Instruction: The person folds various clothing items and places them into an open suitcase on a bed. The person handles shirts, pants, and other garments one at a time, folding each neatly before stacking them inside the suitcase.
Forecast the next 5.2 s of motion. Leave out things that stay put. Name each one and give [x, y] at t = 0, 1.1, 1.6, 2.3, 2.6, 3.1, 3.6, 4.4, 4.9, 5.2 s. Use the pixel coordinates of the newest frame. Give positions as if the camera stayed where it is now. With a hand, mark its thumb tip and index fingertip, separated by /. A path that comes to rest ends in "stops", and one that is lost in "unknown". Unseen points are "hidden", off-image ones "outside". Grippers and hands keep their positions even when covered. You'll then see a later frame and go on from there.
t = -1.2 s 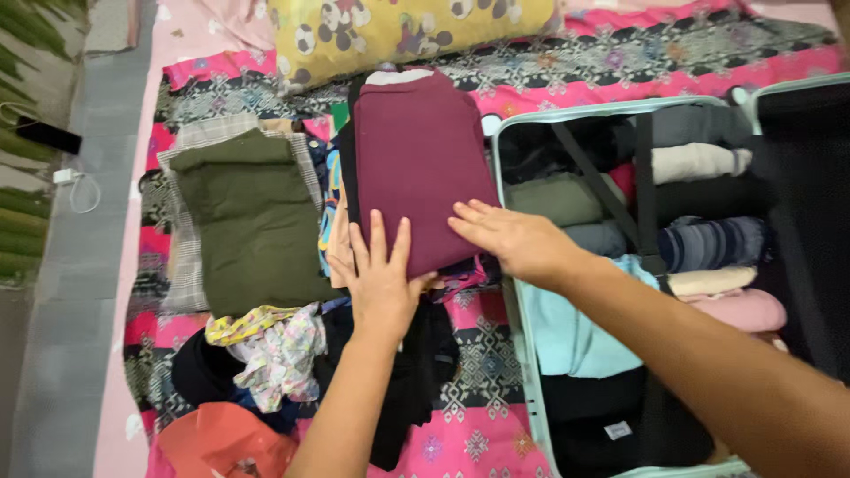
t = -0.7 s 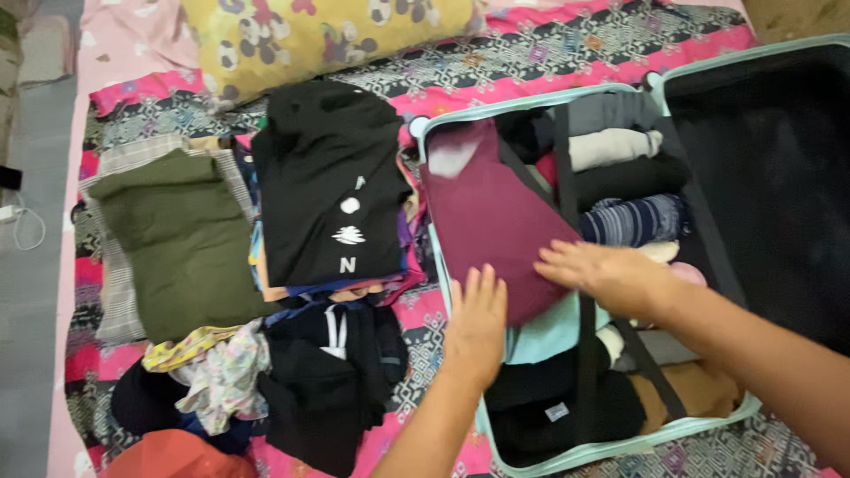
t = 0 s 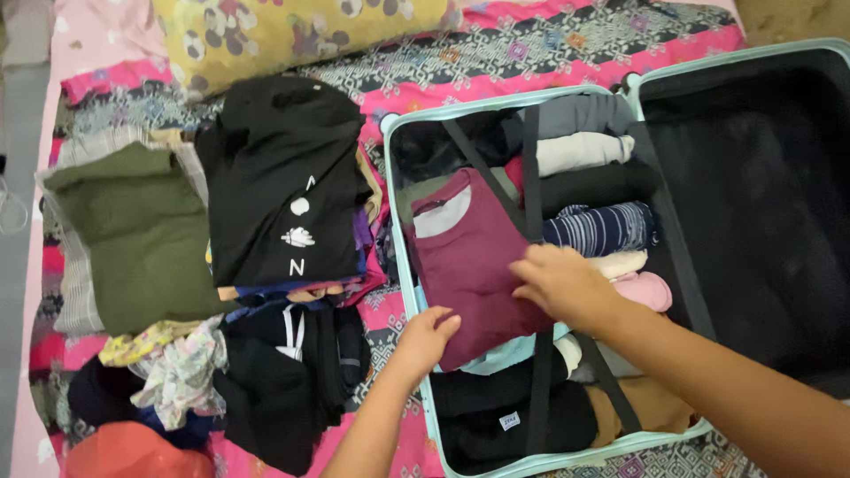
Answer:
maroon shirt: [475, 270] [492, 280] [512, 290] [477, 266] [489, 251] [662, 259] [655, 252] [644, 241] [607, 251] [605, 259]
left hand: [460, 319]/[455, 310] [480, 315]/[480, 317] [482, 342]/[482, 298] [444, 284]/[431, 283] [484, 246]/[486, 239] [688, 269]/[673, 242] [643, 241]/[619, 228] [611, 294]/[619, 217] [603, 291]/[588, 211] [597, 297]/[587, 219]
right hand: [516, 307]/[511, 279] [519, 349]/[494, 302] [498, 330]/[494, 296] [498, 301]/[491, 250] [505, 289]/[508, 238] [636, 283]/[664, 268] [635, 233]/[635, 243] [677, 224]/[683, 208] [595, 220]/[612, 185] [594, 224]/[615, 187]

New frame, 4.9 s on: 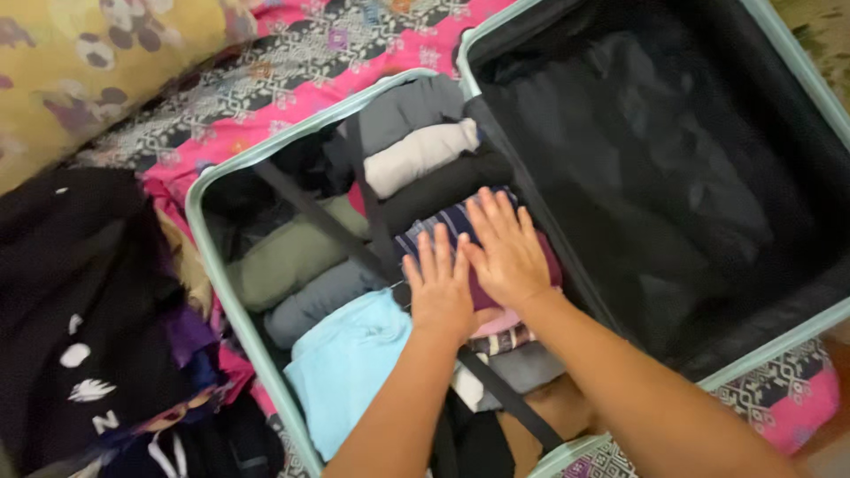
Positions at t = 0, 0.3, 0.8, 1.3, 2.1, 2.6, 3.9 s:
maroon shirt: [489, 281] [489, 291] [501, 308] stops
black T-shirt with white print: [73, 312] [73, 312] [73, 312] [92, 303] [301, 322] [377, 363] [365, 326]
left hand: [502, 320]/[461, 236] [496, 330]/[462, 247] [193, 439]/[165, 414] [93, 477]/[39, 445] [321, 446]/[320, 434] [357, 462]/[351, 443] [345, 408]/[333, 369]
right hand: [468, 248]/[475, 203] [469, 251]/[478, 205] [203, 424]/[184, 386] [118, 435]/[66, 418] [398, 374]/[340, 373] [415, 422]/[400, 397] [371, 408]/[352, 364]

